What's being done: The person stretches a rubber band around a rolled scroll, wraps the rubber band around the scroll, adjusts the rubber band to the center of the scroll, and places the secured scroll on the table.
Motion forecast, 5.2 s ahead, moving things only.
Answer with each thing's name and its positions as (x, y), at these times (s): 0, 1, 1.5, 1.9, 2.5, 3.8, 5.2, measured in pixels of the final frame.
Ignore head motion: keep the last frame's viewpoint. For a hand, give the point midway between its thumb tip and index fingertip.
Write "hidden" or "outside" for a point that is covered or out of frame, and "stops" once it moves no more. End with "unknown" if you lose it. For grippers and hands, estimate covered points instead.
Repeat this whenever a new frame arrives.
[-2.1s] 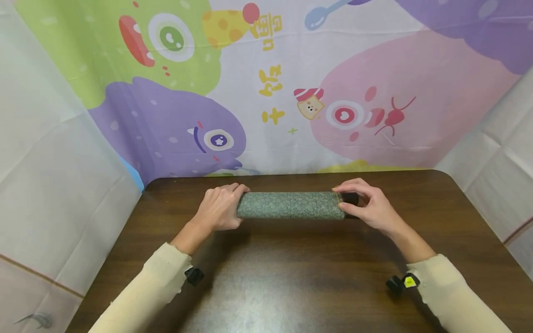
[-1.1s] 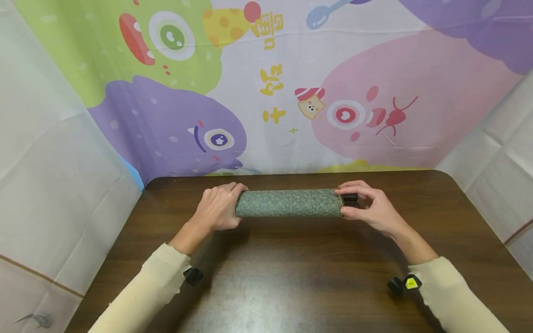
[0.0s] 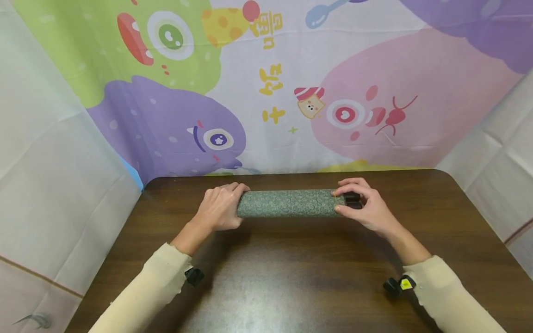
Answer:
right hand: (330, 200) (329, 197) (329, 198) (329, 197) (332, 190) (332, 195) (348, 194)

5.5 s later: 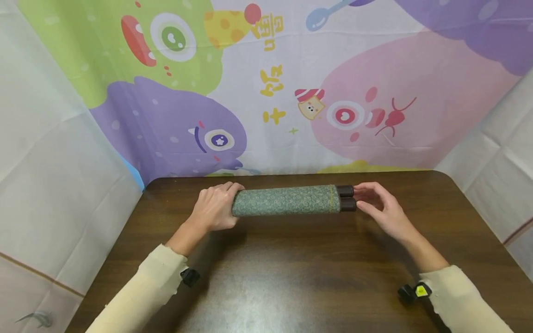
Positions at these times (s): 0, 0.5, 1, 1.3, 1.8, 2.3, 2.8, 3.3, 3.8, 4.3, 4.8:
right hand: (349, 194) (343, 198) (337, 202) (335, 202) (327, 203) (326, 206) (326, 206) (326, 210) stops

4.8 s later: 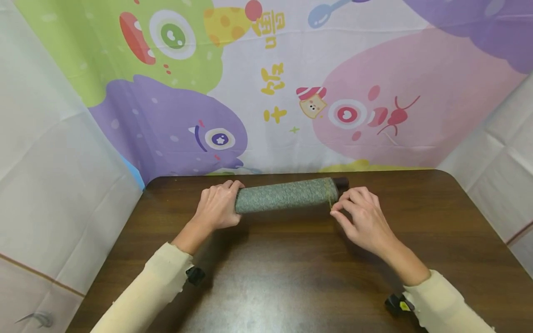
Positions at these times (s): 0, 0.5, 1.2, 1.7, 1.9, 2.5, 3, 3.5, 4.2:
right hand: (328, 211) (328, 215) (323, 221) (321, 216) (320, 213) (326, 218) (321, 222) (320, 223) (319, 218)

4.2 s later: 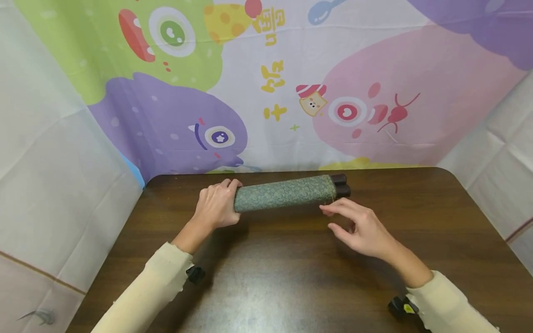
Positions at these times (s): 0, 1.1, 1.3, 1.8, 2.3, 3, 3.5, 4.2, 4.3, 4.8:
yellow rubber band: (331, 194) (334, 190) (335, 190) (339, 194) (341, 197) (342, 196) (344, 191) stops
right hand: (319, 215) (336, 189) (337, 189) (343, 187) (346, 187) (352, 182) (353, 180) (346, 196) (347, 197) (350, 200)

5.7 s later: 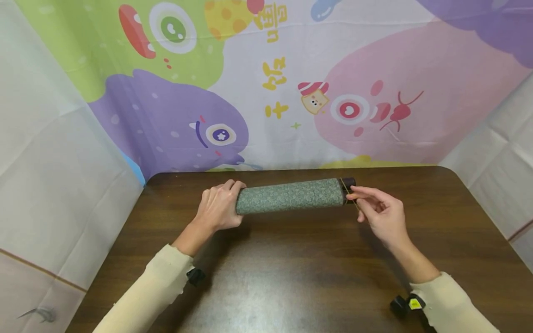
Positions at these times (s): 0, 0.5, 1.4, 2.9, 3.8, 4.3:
right hand: (347, 193) (350, 190) (356, 190) stops

